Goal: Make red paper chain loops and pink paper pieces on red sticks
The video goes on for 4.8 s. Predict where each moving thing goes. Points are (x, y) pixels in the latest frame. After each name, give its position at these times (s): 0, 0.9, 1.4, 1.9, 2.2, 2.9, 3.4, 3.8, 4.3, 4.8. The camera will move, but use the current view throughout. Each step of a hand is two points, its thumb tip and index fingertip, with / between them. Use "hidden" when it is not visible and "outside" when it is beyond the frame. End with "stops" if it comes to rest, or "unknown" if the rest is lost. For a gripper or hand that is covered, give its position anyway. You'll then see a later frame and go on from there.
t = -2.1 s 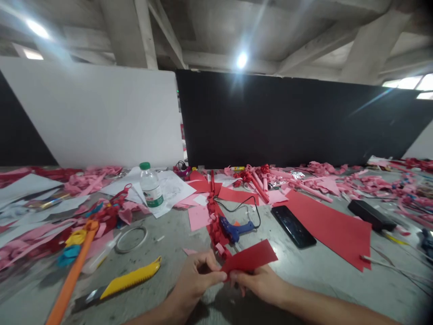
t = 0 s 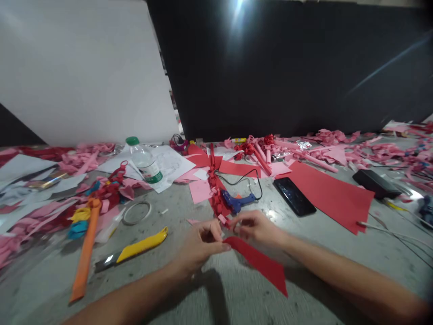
red paper strip: (259, 261) (250, 264) (246, 260) stops
left hand: (233, 246)/(216, 245) (229, 245)/(227, 240) (225, 249)/(217, 258) (228, 254)/(224, 262) (228, 251)/(225, 259) (226, 251)/(224, 258) (228, 252)/(226, 255) (228, 252)/(224, 261) stops
right hand: (233, 227)/(231, 228) (233, 236)/(234, 243) (234, 245)/(233, 252) (235, 248)/(234, 254) (235, 247)/(234, 253) (234, 248)/(234, 253) (235, 247)/(235, 253) stops

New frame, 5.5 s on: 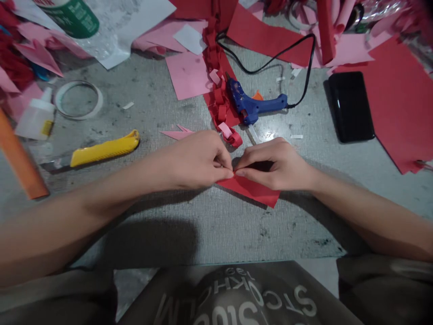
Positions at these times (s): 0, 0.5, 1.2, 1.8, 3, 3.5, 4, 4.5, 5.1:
red paper strip: (248, 188) (249, 190) (250, 185) (250, 183) (258, 182) stops
left hand: (228, 175)/(222, 183) (228, 173)/(227, 180) (231, 178)/(228, 180) (232, 169)/(236, 168) (234, 154)/(233, 164) (234, 158)/(231, 162) (237, 157)/(234, 158) unknown
right hand: (238, 172)/(238, 178) (239, 172)/(240, 178) (240, 171)/(241, 179) (240, 163)/(248, 173) (237, 160)/(236, 157) (237, 159)/(240, 162) stops

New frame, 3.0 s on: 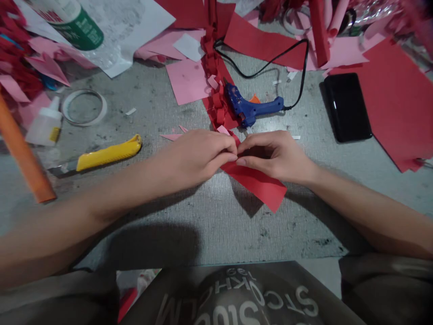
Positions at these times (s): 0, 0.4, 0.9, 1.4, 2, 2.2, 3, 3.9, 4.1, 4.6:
red paper strip: (256, 182) (254, 181) (259, 183) (257, 182) (256, 182) (256, 185) (255, 195) stops
right hand: (236, 161)/(235, 159) (236, 160)/(238, 164) (238, 157)/(237, 161) (238, 156)/(238, 162) (237, 158)/(238, 163) (237, 164)/(238, 167) (240, 179)/(240, 179) (242, 168)/(238, 174) (241, 169)/(238, 175) (238, 171)/(239, 175)

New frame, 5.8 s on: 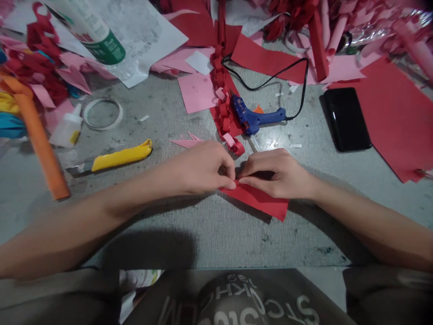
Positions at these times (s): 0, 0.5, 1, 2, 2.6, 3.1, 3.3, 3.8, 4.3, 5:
left hand: (230, 184)/(231, 188) (230, 189)/(228, 190) (228, 185)/(232, 194) (231, 191)/(226, 192) (230, 186)/(233, 192) (234, 191)/(229, 193) (234, 193)/(227, 192) (233, 191)/(230, 191) (232, 187)/(233, 192) (235, 189)/(233, 193)

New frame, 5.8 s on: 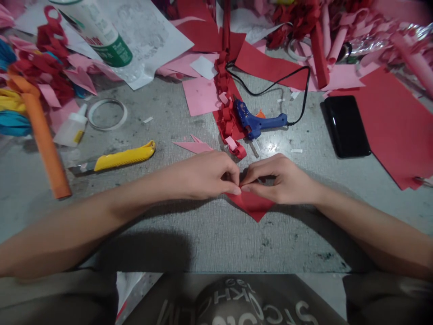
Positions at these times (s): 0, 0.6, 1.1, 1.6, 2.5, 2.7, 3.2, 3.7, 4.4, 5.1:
red paper strip: (252, 202) (251, 201) (257, 198) (255, 202) (263, 192) (264, 192) (268, 196) (262, 192) (266, 192) (265, 188)
left hand: (238, 191)/(236, 194) (237, 191)/(234, 195) (239, 183)/(238, 184) (241, 178)/(239, 177) (241, 165)/(239, 173) (245, 161)/(240, 173) (243, 166)/(240, 173) (242, 165)/(240, 171) (244, 163)/(249, 165) (246, 165)/(243, 164)
right hand: (245, 187)/(242, 194) (245, 186)/(243, 192) (245, 173)/(259, 186) (245, 168)/(263, 183) (243, 169)/(248, 174) (244, 168)/(245, 174) (246, 164)/(245, 169) (246, 164)/(247, 173) (241, 171)/(244, 175) (245, 166)/(251, 175)

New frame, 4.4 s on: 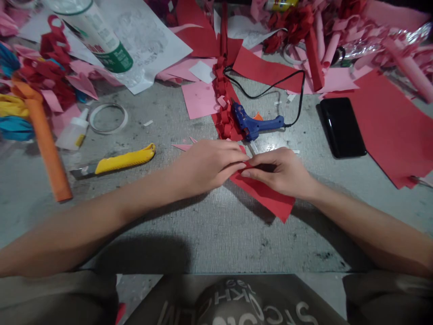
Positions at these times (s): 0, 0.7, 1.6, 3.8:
red paper strip: (264, 193) (263, 189) (262, 190) (293, 174)
left hand: (243, 165)/(247, 167) (244, 167)/(242, 166) (237, 168)/(238, 177) (225, 135)/(234, 149)
right hand: (240, 173)/(242, 177) (243, 168)/(249, 176) (243, 172)/(244, 177) (275, 126)/(277, 148)

